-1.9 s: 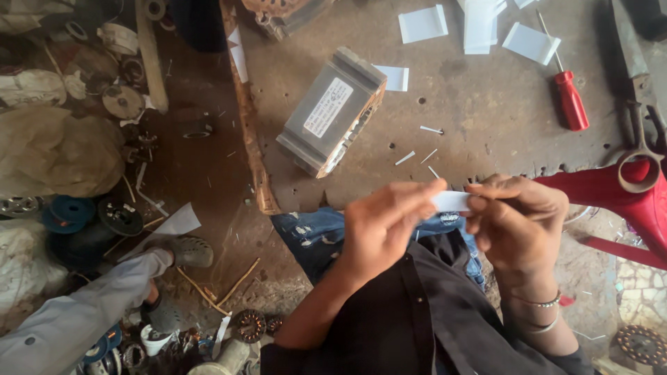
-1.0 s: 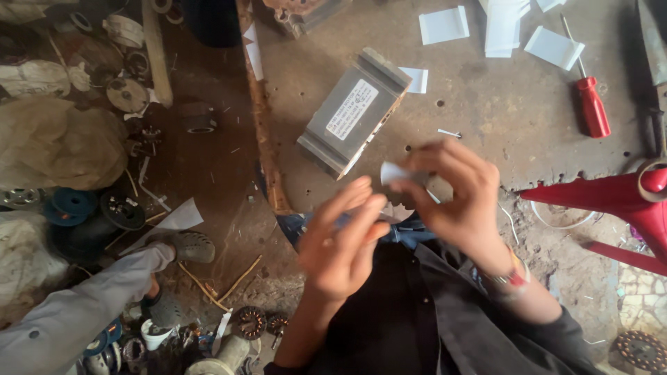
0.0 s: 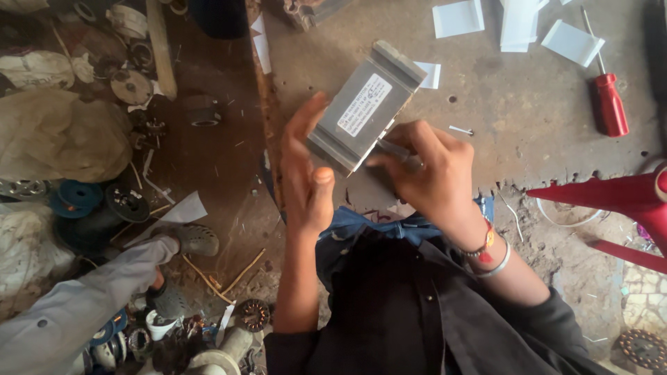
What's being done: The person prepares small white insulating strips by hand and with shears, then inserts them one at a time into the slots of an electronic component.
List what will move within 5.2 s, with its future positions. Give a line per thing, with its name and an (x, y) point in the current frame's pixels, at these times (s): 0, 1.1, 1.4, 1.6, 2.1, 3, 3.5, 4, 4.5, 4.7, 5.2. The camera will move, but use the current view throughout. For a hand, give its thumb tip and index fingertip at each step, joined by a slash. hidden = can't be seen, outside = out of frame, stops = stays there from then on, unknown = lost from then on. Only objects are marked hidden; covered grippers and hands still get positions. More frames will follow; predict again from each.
large metal shears: hidden hidden hidden hidden hidden outside (594, 227) (514, 229) (514, 231) (515, 230) (533, 234)
white insulating strip: (572, 44) (572, 44) (572, 44) (572, 44) (572, 44) (534, 129) (499, 123) (499, 138) (509, 147) (514, 146) (485, 153)
left hand: (324, 177)/(320, 109) (323, 177)/(314, 101) (327, 176)/(318, 103) (323, 173)/(318, 100) (328, 173)/(318, 95) (530, 149)/(558, 116) (486, 124)/(502, 101) (490, 140)/(505, 117) (502, 155)/(514, 135) (509, 153)/(522, 133) (505, 129)/(497, 113)
right hand: (376, 156)/(395, 141) (390, 140)/(420, 148) (388, 139)/(416, 147) (387, 138)/(413, 150) (392, 142)/(416, 151) outside (564, 265)/(537, 252) (519, 287)/(480, 268) (512, 288)/(483, 267) (504, 287)/(484, 267) (498, 274)/(493, 257)

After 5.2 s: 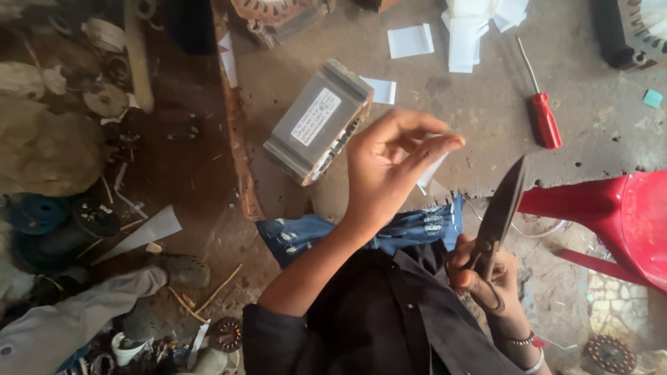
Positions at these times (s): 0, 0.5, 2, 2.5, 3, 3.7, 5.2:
large metal shears: (488, 240) (477, 239) (595, 158) (574, 110) stops
white insulating strip: (431, 167) (445, 141) (424, 149) (430, 196) (429, 205) (349, 149) (343, 148)
left hand: (453, 143)/(446, 129) (447, 141)/(438, 140) (430, 147)/(441, 135) (441, 206)/(439, 204) (418, 217)/(414, 205) (237, 218)/(244, 192) (236, 153)/(291, 98)
right hand: (463, 280)/(459, 263) (464, 283)/(448, 259) (557, 219)/(590, 186) (465, 203)/(469, 194) (464, 204)/(460, 201) (365, 152)/(364, 144) (356, 159)/(354, 143)

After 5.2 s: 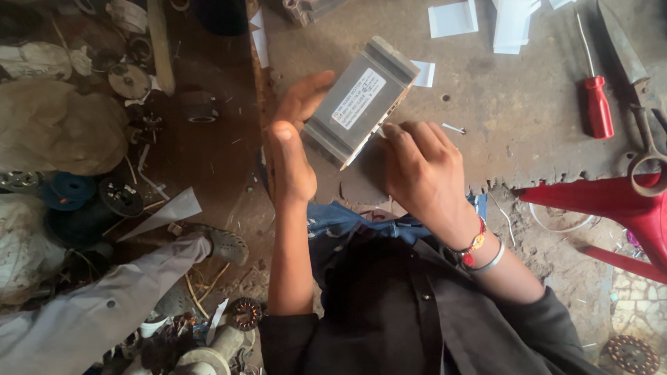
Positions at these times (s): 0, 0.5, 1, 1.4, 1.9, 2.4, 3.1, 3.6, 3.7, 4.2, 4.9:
left hand: (273, 130)/(326, 77) (279, 131)/(331, 78) (281, 126)/(335, 80) (281, 126)/(335, 80) (274, 129)/(333, 80) (275, 129)/(333, 81) (319, 83)/(339, 87) (327, 79)/(340, 86) (331, 84)/(342, 84) (345, 94)/(345, 84) (322, 78)/(341, 85)
right hand: (388, 145)/(388, 128) (385, 162)/(382, 128) (385, 155)/(389, 125) (386, 149)/(385, 140) (380, 155)/(384, 131) (382, 145)/(388, 130) (395, 147)/(388, 131) (389, 136)/(391, 132) (389, 130)/(391, 129) (391, 126)/(400, 125) (437, 112)/(428, 84)

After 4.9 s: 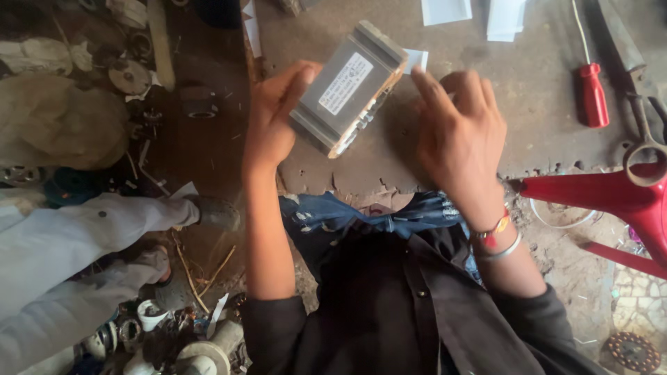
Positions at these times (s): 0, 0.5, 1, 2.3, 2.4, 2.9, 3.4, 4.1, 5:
large metal shears: (638, 87) (638, 87) (638, 87) (592, 204) (588, 198) (498, 227) (497, 227) (495, 226) (515, 229)
white insulating strip: (446, 10) (446, 10) (446, 10) (457, 142) (452, 145) (482, 126) (489, 140) (491, 139) (469, 138)
left hand: (306, 73)/(328, 79) (273, 95)/(318, 71) (270, 93)/(319, 71) (480, 146)/(467, 148) (483, 138)/(472, 135) (480, 129)/(495, 103) (489, 148)/(501, 132) (491, 148)/(505, 124) (475, 130)/(469, 105)
right hand: (426, 105)/(416, 76) (443, 97)/(437, 93) (390, 109)/(393, 102) (542, 225)/(542, 216) (567, 239)/(533, 234) (520, 285)/(469, 263) (501, 282)/(469, 256) (487, 277)/(471, 260) (487, 265)/(480, 251)

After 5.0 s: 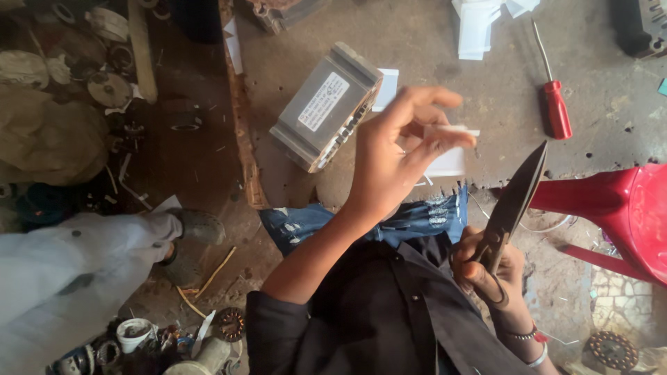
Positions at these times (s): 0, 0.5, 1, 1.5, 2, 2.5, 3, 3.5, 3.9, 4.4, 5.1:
grey metal stator with white label: (326, 106) (326, 106) (326, 106) (326, 106) (326, 106) (326, 106) (326, 106) (326, 106) (326, 106) (326, 106) (340, 109)
large metal shears: (495, 234) (469, 228) (472, 233) (479, 230) (475, 221) (485, 208) (603, 90) (605, 110) stops
white insulating strip: (448, 148) (455, 134) (459, 141) (467, 146) (467, 135) (462, 121) (459, 107) (459, 179) (450, 225) (413, 179) (373, 133)
left hand: (454, 140)/(447, 116) (443, 132)/(464, 120) (461, 147)/(468, 128) (473, 155)/(486, 139) (478, 146)/(490, 123) (470, 122)/(485, 101) (458, 122)/(455, 123) (443, 193)/(443, 163) (445, 251)/(440, 227) (383, 218)/(358, 208) (316, 92)/(317, 83)
right hand: (470, 270)/(463, 257) (477, 283)/(446, 266) (478, 285)/(452, 270) (479, 280)/(455, 261) (461, 267)/(456, 258) (468, 247)/(457, 231) (622, 138)/(635, 121) (477, 186)/(480, 176) (475, 213)/(477, 210) (415, 193)/(431, 160) (388, 138)/(385, 140)

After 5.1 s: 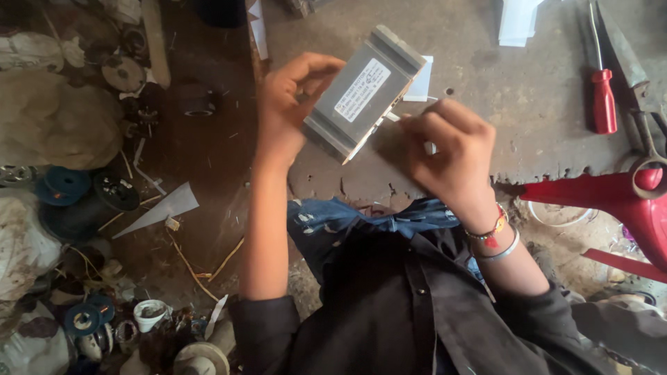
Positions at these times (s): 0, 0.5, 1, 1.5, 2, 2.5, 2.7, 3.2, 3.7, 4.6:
left hand: (341, 76)/(342, 66) (362, 91)/(361, 68) (347, 80)/(356, 66) (354, 91)/(362, 70) (354, 93)/(358, 74) (350, 82)/(353, 73) (352, 85)/(355, 76) (353, 92)/(360, 79) (353, 94)/(360, 79) (324, 56)/(327, 44)
right hand: (411, 125)/(408, 126) (392, 134)/(398, 122) (410, 113)/(415, 119) (407, 114)/(417, 110) (402, 108)/(416, 109) (395, 108)/(410, 108) (403, 115)/(412, 112) (407, 116)/(412, 115) (409, 118)/(414, 117) (501, 120)/(499, 97)

